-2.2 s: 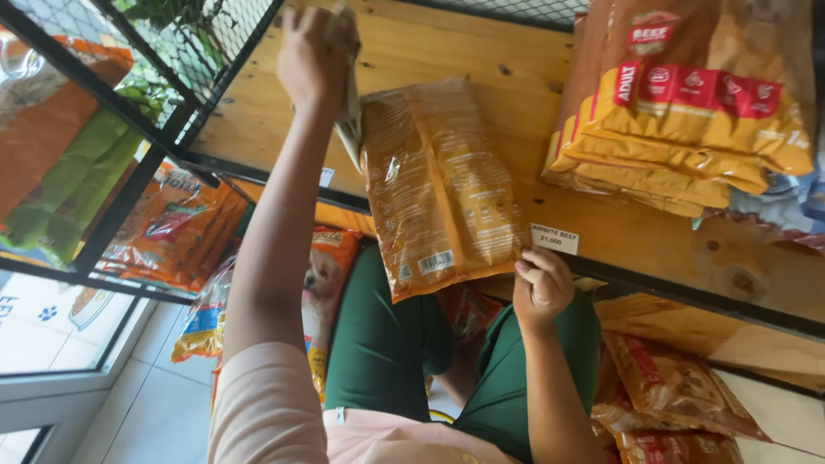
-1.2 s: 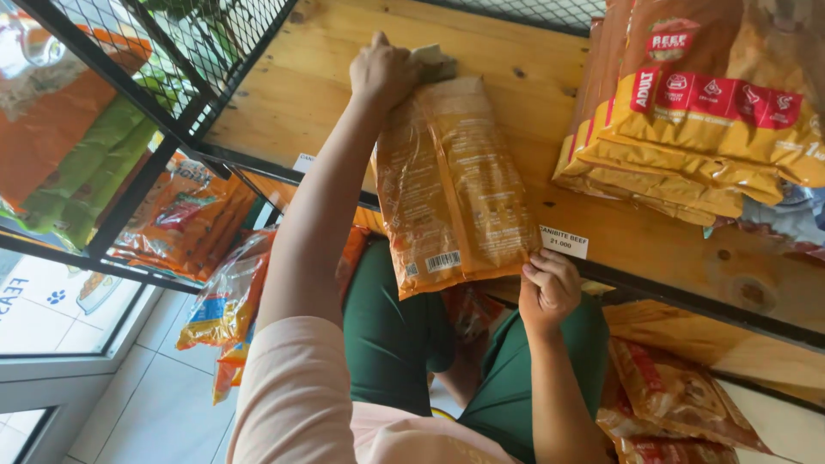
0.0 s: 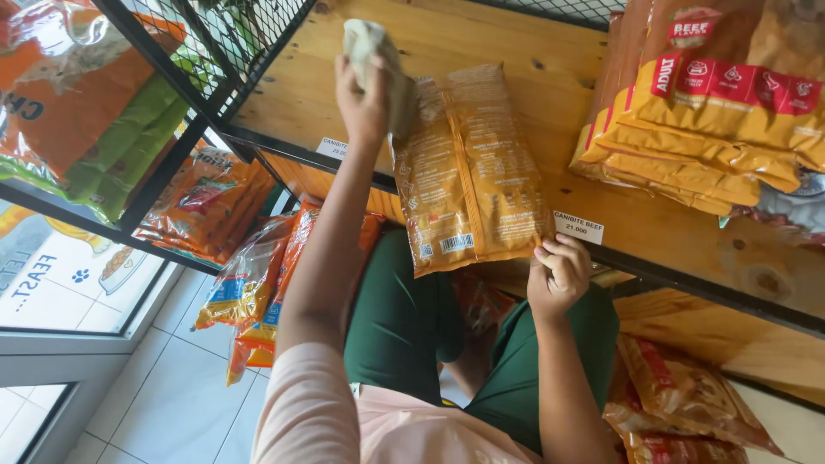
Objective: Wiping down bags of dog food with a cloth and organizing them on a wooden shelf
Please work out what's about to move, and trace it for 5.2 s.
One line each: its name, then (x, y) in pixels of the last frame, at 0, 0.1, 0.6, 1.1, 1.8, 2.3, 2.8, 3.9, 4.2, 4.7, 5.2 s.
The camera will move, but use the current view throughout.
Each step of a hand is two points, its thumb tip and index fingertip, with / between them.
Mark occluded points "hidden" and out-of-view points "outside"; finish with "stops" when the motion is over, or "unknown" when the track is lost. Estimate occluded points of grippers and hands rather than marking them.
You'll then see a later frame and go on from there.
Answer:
off-white cleaning cloth: (379, 71) (389, 91) (367, 86) (435, 301) (448, 262) (466, 261) (467, 258) (407, 86) (511, 33) (523, 62) (523, 62)
brown and orange dog food bag: (467, 170) (466, 174) (463, 168) (452, 157) (455, 162) (451, 158) (453, 162) (449, 171) (451, 158) (425, 174) (478, 263)
left hand: (384, 69)/(387, 73) (422, 104)/(415, 96) (354, 71)/(353, 75) (451, 325)/(453, 310) (426, 270)/(423, 241) (424, 262)/(415, 234) (430, 261)/(423, 237) (410, 261)/(415, 235) (430, 248)/(447, 237) (435, 273)/(445, 263) (445, 272)/(498, 242)
right hand: (536, 242)/(540, 256) (535, 243)/(538, 256) (529, 247)/(531, 258) (436, 331)/(438, 322) (439, 260)/(441, 255) (413, 262)/(406, 264) (453, 261)/(450, 270) (415, 70)/(396, 53) (510, 47)/(516, 1) (447, 236)/(432, 199) (517, 330)/(544, 282)

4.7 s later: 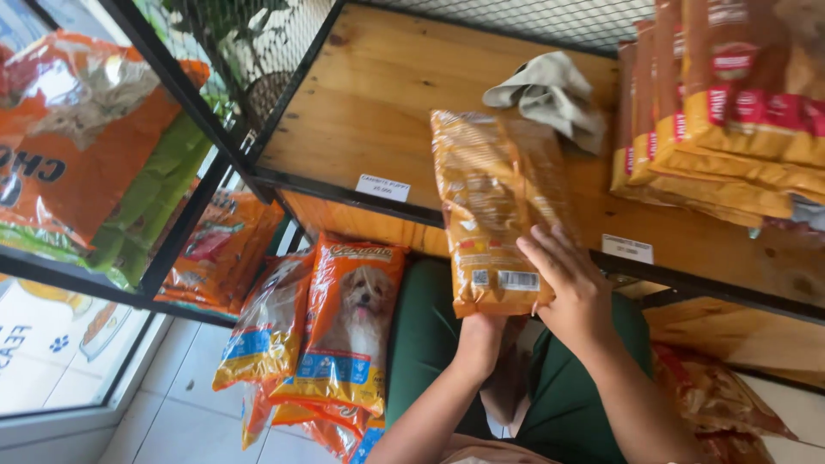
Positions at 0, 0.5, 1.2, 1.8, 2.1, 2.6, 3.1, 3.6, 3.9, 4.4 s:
brown and orange dog food bag: (503, 213) (571, 299) (663, 334) (808, 92) (785, 82) (786, 80) (793, 79) (793, 66) (802, 79) (793, 135)
left hand: (510, 310)/(516, 299) (518, 308)/(561, 273) (543, 288)/(559, 272) outside/(752, 17) outside (747, 87)/(803, 11) (778, 44)/(817, 16) outside outside outside
right hand: (521, 272)/(515, 238) (634, 370)/(659, 319) (725, 443)/(717, 412) outside outside/(824, 166) outside/(816, 178) outside outside outside/(815, 162) outside

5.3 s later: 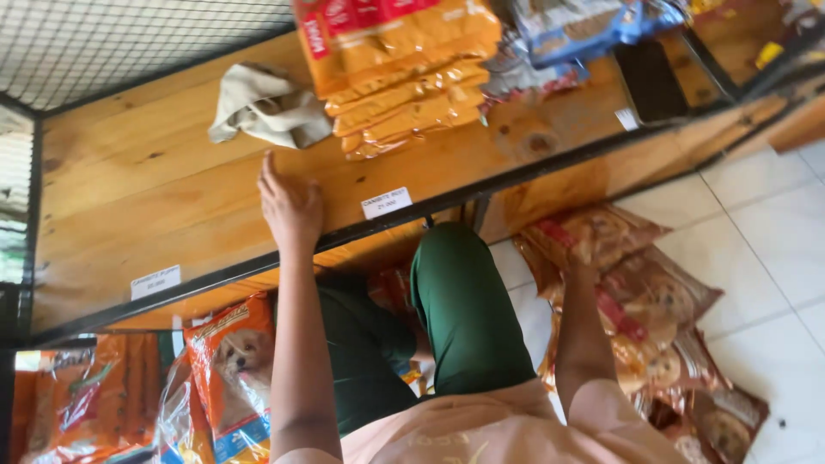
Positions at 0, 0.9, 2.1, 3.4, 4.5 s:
off-white cleaning cloth: (268, 108) (268, 108) (268, 108) (340, 138) (385, 131)
brown and orange dog food bag: (393, 26) (393, 26) (393, 26) outside outside
brown and orange dog food bag: (593, 238) (613, 287) (172, 270) (142, 215) (142, 215)
left hand: (315, 183)/(268, 149) (312, 181)/(286, 159) (68, 287)/(80, 281) (298, 78)/(307, 94) (282, 86)/(301, 93)
right hand: (578, 232)/(584, 242) (645, 256)/(644, 228) (253, 246)/(234, 214) (322, 98)/(331, 64) (399, 89)/(394, 70)

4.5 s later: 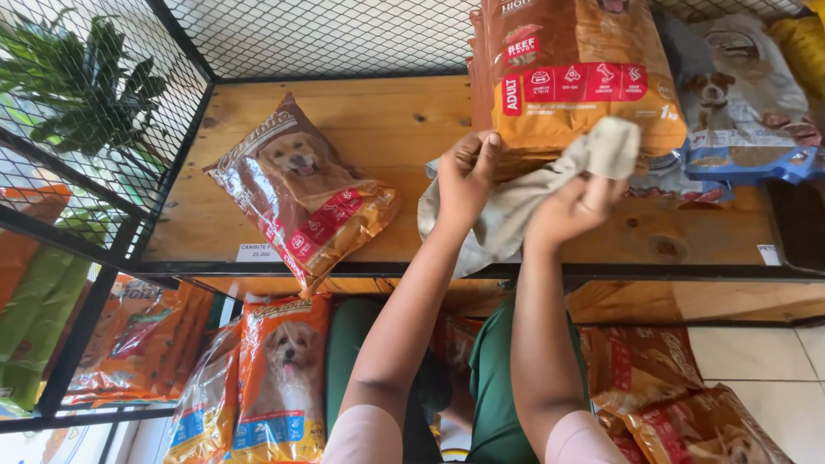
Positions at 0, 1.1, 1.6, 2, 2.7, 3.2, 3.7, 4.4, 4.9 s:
off-white cleaning cloth: (528, 200) (476, 214) (461, 163) (440, 174) (454, 203) (453, 196) (452, 134) (469, 95) (459, 221)
brown and orange dog food bag: (577, 64) (577, 79) (575, 74) (576, 72) (546, 65) stops
left hand: (492, 139)/(502, 149) (500, 168)/(476, 158) (495, 142)/(478, 141) (448, 153)/(449, 155) (451, 180)/(443, 163) (452, 225)/(426, 187) (305, 218)/(276, 186) (320, 223)/(293, 198) (312, 219)/(287, 198)
right hand: (582, 174)/(588, 157) (526, 146)/(515, 144) (528, 145)/(514, 147) (523, 150)/(511, 146) (517, 154)/(582, 120) (478, 209)/(483, 178) (394, 185)/(398, 155) (422, 97)/(422, 84) (443, 245)/(436, 233)

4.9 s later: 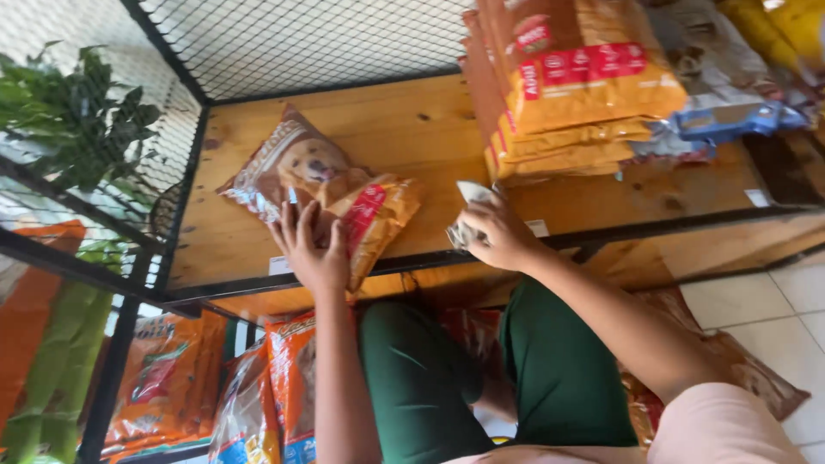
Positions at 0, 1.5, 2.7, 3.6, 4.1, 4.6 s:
off-white cleaning cloth: (472, 214) (418, 91) (492, 255) (281, 202) (307, 190) (373, 347)
brown and orange dog food bag: (325, 193) (302, 195) (343, 233) (357, 216) stops
left hand: (342, 224)/(318, 204) (334, 227)/(306, 207) (495, 312)/(466, 256) (247, 186)/(252, 197) (333, 200)/(315, 179) (365, 308)/(338, 290)
right hand: (473, 235)/(466, 224) (396, 107)/(407, 86) (479, 247)/(461, 233) (422, 253)/(409, 222) (423, 256)/(410, 224) (430, 245)/(438, 202)

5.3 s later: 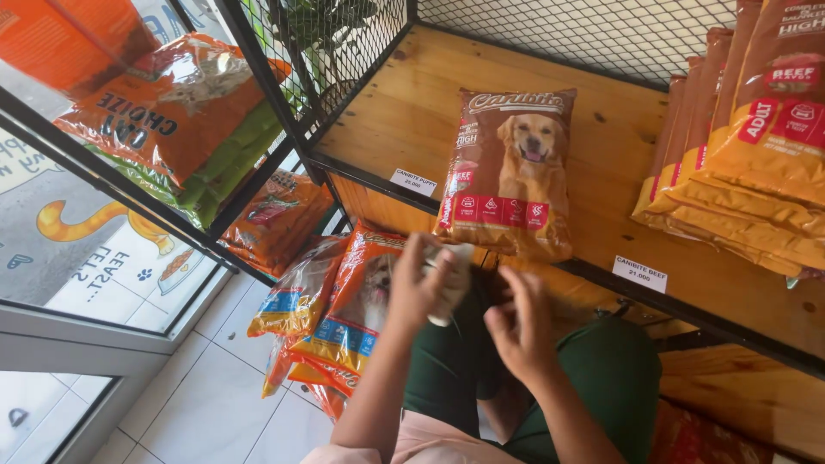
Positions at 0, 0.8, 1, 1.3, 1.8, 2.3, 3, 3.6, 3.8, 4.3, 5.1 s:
off-white cleaning cloth: (446, 277) (530, 113) (569, 97) (517, 102) (532, 141) (589, 332) (557, 347) (551, 332) (547, 334) (546, 316) (559, 122)
brown and orange dog food bag: (509, 171) (516, 164) (515, 164) (515, 168) (516, 159) (510, 162) (528, 162) (505, 149) (487, 169) (490, 185) (480, 179)
left hand: (456, 259)/(448, 249) (512, 188)/(497, 150) (510, 188)/(495, 150) (511, 186)/(493, 147) (509, 189)/(491, 151) (538, 243)/(528, 170) (531, 193)/(553, 177) (439, 148)/(430, 136) (416, 182)/(420, 182) (429, 231)/(419, 229) (405, 220)/(414, 217)
right hand: (488, 310)/(504, 265) (542, 117)/(538, 100) (583, 79)/(575, 73) (535, 107)/(539, 89) (549, 163)/(549, 148) (618, 325)/(592, 323) (582, 321)/(574, 327) (582, 307)/(577, 315) (584, 308)/(570, 314) (550, 308)/(543, 301) (564, 100)/(566, 104)

